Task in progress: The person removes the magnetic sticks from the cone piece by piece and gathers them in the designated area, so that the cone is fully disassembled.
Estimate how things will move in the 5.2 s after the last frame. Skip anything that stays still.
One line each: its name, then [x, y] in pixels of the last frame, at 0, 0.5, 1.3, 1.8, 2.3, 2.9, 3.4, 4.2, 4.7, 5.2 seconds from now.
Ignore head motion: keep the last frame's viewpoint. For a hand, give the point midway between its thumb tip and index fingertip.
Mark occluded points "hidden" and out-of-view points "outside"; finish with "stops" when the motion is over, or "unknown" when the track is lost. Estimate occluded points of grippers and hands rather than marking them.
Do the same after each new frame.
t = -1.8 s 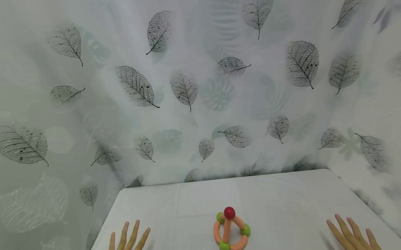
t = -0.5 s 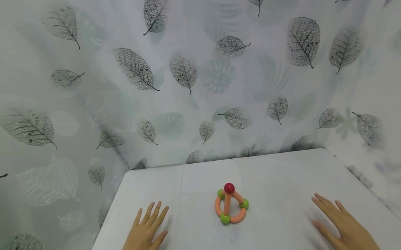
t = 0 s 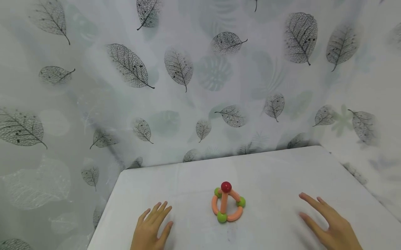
left hand: [174, 214] [194, 209] [217, 200] [224, 194] [226, 197] [228, 199] stops
right hand: [304, 205] [286, 201] [262, 188] [245, 182] [233, 182] [227, 187] [226, 188] [227, 190] stops

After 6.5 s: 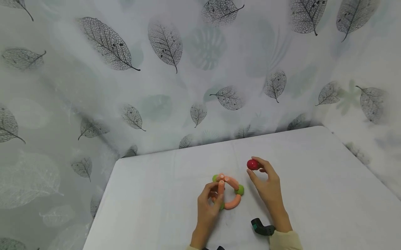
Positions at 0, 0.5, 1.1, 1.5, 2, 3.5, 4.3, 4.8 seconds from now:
red ball: [253, 165] [255, 168] [255, 170] [253, 171] [252, 172] [256, 181] stops
straight orange magnetic stick: [221, 190] [221, 191] [219, 194] [219, 194] [220, 195] [222, 193] [223, 193] [224, 198]
left hand: [223, 189] [222, 192] [220, 195] [220, 194] [222, 195] [225, 203] stops
right hand: [251, 165] [255, 168] [255, 170] [253, 171] [253, 172] [247, 179] [229, 195] [229, 202]

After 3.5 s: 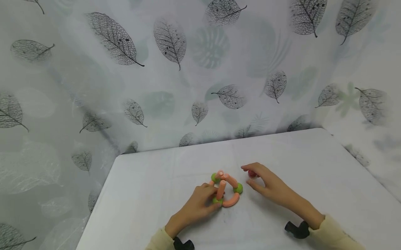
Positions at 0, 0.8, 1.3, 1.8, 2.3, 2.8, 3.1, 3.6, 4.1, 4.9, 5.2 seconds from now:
straight orange magnetic stick: [221, 190] [221, 190] [223, 195] [225, 198] [227, 199] [233, 194] [239, 191] [251, 183] [259, 181] [263, 182] [264, 182]
left hand: [223, 200] [224, 201] [225, 202] [225, 203] [225, 203] [225, 203] [225, 202] [224, 202] [220, 200] [214, 192] [211, 186]
right hand: [246, 176] [228, 190] [227, 198] [228, 202] [230, 204] [239, 194] [247, 188] [260, 178] [266, 176] [270, 176] [272, 176]

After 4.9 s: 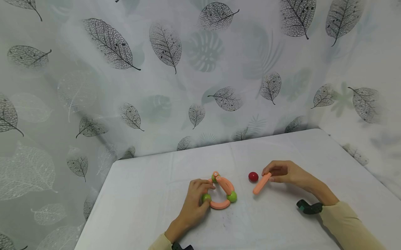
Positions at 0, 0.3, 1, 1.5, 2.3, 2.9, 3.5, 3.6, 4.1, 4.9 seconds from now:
straight orange magnetic stick: [225, 185] [225, 185] [225, 185] [225, 185] [225, 185] [222, 187] [230, 190] [232, 190] [237, 192] [239, 195]
left hand: [213, 195] [210, 189] [209, 187] [208, 183] [215, 188] [227, 192] [234, 196] [234, 197] stops
right hand: [269, 177] [270, 177] [270, 178] [268, 181] [266, 182] [254, 186] [240, 192] [239, 193] [235, 197] [235, 200]

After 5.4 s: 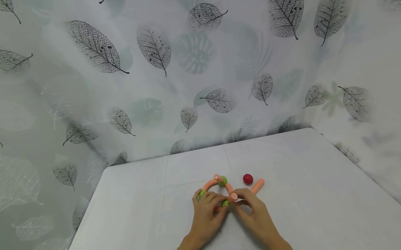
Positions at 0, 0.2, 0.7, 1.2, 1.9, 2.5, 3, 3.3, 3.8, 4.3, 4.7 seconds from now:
straight orange magnetic stick: [232, 199] [235, 195] [244, 186] [258, 178] [278, 180] [273, 182] stops
left hand: [231, 203] [231, 205] [231, 206] [230, 206] [223, 204] [218, 202] [221, 201] [225, 202] [222, 202] [227, 203] [228, 205]
right hand: [233, 201] [236, 199] [244, 190] [259, 182] [280, 182] [276, 183] stops

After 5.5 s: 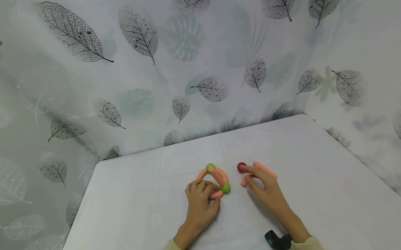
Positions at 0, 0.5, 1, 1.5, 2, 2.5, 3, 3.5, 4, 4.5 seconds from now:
straight orange magnetic stick: [217, 176] [217, 176] [221, 180] [223, 190] [225, 192] [228, 193] [230, 189] [242, 181] [254, 181] [260, 184]
right hand: [245, 174] [231, 184] [228, 186] [228, 192] [229, 196] [230, 198] [233, 193] [246, 188] [256, 184] [264, 186]

